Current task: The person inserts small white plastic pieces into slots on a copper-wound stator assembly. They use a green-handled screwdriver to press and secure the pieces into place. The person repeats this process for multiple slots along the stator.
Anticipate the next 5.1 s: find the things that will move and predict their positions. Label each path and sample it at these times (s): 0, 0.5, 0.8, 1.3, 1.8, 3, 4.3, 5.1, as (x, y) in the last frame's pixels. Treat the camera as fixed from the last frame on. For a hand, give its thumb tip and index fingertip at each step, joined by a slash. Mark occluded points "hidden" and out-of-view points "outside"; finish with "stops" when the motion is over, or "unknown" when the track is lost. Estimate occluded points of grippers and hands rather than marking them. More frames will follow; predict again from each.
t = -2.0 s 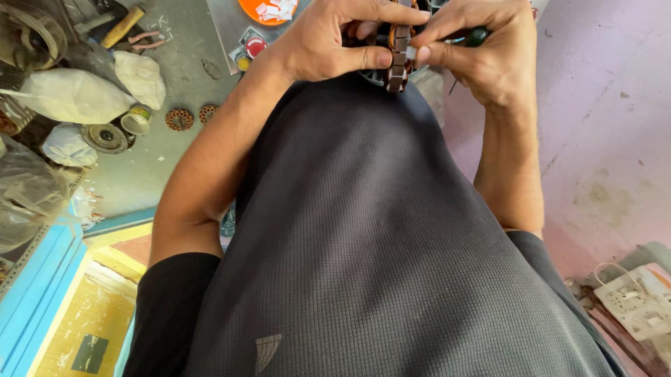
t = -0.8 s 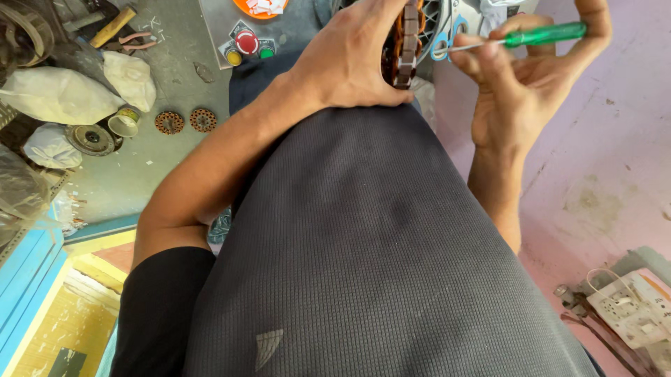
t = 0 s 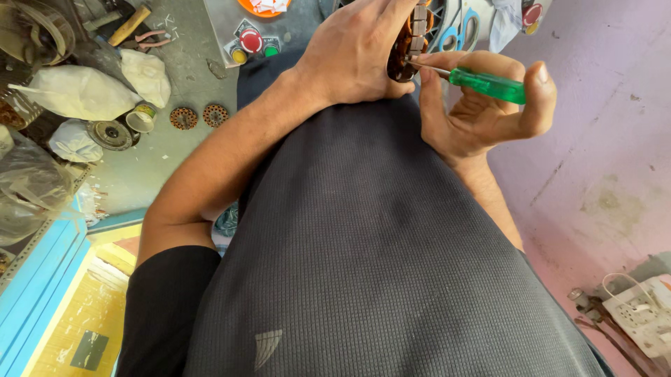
green-handled screwdriver: (467, 79) (473, 68) (476, 64) (485, 93) (444, 97) (511, 47) hidden (468, 99)
copper-wound stator with shaft: (409, 37) (405, 38) (406, 38) (400, 35) (404, 39) hidden (434, 2) (443, 11)
left hand: (404, 86)/outside (405, 84)/outside (404, 81)/outside (404, 90)/outside (396, 40)/(423, 12) unknown
right hand: (429, 64)/(541, 79) (433, 57)/(557, 55) (432, 58)/(553, 53) (450, 73)/(542, 108) (421, 71)/(472, 115) (466, 40)/(585, 39) (401, 69)/(407, 62) (432, 75)/(445, 71)

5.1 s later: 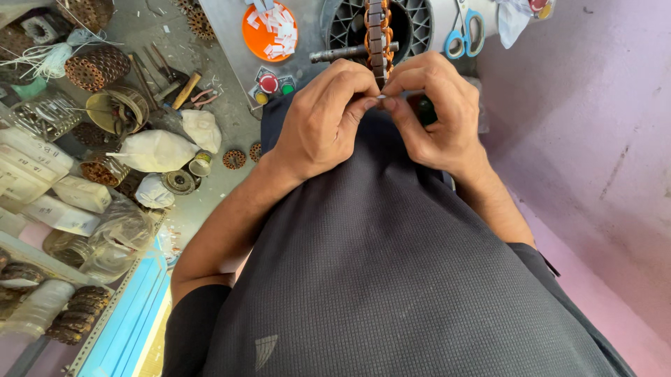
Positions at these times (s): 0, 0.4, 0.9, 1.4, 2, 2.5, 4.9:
green-handled screwdriver: (426, 108) (438, 92) (424, 92) (424, 91) (410, 90) (408, 75) (447, 59)
copper-wound stator with shaft: (377, 38) (376, 47) (372, 63) (371, 63) (370, 62) (364, 67) (381, 55)
small white plastic piece: (381, 97) (397, 71) (389, 66) (388, 63) (379, 62) hidden hidden
left hand: (373, 95)/(369, 87) (377, 78)/(369, 59) (370, 72)/(382, 40) (372, 72)/(375, 42) (367, 69)/(377, 40) (367, 78)/(378, 50) unknown
right hand: (390, 92)/(395, 88) (407, 71)/(413, 66) (393, 68)/(400, 63) (392, 66)/(400, 66) (388, 68)/(388, 68) (383, 76)/(387, 69) (415, 52)/(415, 44)

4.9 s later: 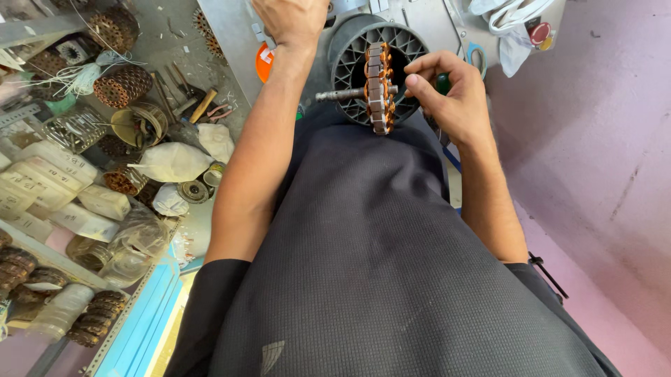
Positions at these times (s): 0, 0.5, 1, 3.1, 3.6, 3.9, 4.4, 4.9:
green-handled screwdriver: (441, 86) (436, 78) (438, 84) (427, 111) (462, 115) (483, 117) (520, 120) (457, 124)
copper-wound stator with shaft: (379, 88) (379, 88) (379, 88) (388, 98) (386, 97) stops
right hand: (410, 80)/(411, 71) (405, 68)/(408, 67) (426, 82)/(439, 33) (414, 104)/(462, 118) (423, 88)/(495, 79) unknown

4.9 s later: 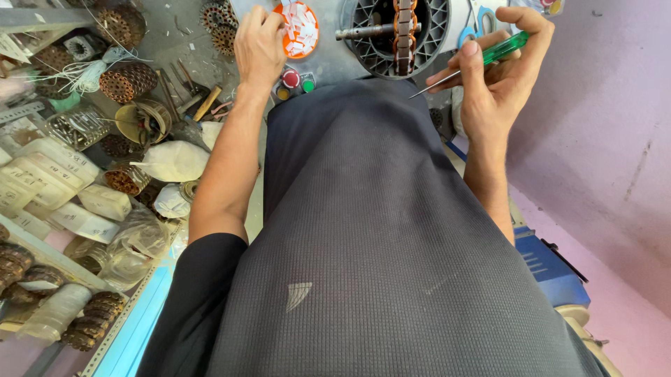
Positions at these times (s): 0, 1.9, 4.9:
green-handled screwdriver: (477, 62) (446, 82) (465, 58)
right hand: (470, 40)/(504, 24) (421, 52)/(429, 46) (437, 46)/(486, 65)

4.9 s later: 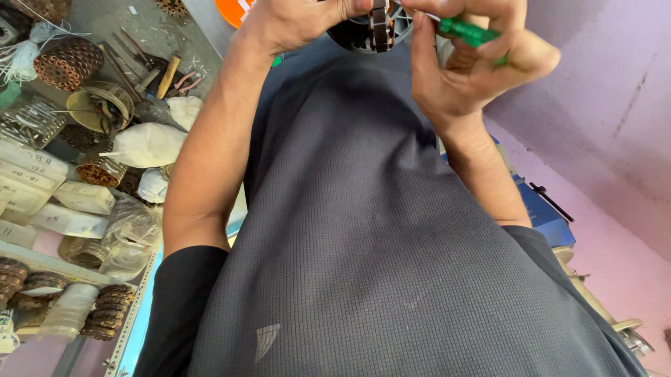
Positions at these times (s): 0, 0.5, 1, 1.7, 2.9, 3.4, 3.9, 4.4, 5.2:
green-handled screwdriver: (453, 27) hidden hidden outside (499, 14) (471, 35) (441, 57) (452, 47) (414, 38)
copper-wound stator with shaft: hidden (376, 15) (368, 15) outside outside outside outside (380, 10) (376, 18)
small white plastic piece: hidden hidden hidden hidden hidden (349, 49) (380, 37) (406, 18) (383, 5)
right hand: (418, 12)/(480, 38) (447, 3)/outside unknown

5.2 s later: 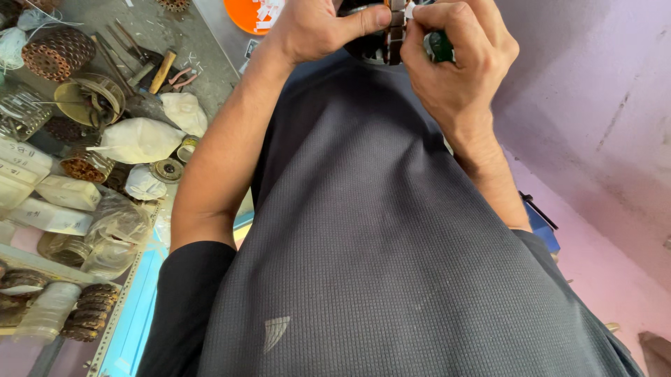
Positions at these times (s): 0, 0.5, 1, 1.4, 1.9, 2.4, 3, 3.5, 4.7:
green-handled screwdriver: (438, 46) (428, 25) (451, 8) outside (457, 5) (508, 10) (460, 65) outside outside
copper-wound stator with shaft: (396, 23) (387, 27) (381, 26) (381, 29) (390, 24) (390, 14) (391, 14) (390, 13) outside
small white plastic piece: (410, 10) (401, 21) (394, 30) hidden hidden hidden hidden hidden hidden
left hand: (387, 17)/(382, 13) (379, 20)/outside (372, 45)/outside (373, 56)/(392, 2) (382, 52)/outside (404, 68)/outside (386, 18)/outside (380, 7)/outside outside
right hand: (419, 19)/(424, 20) (409, 29)/(409, 20) (397, 25)/(404, 12) (393, 30)/(401, 16) (419, 14)/outside (484, 8)/outside (437, 38)/(490, 83) outside outside/(533, 350)

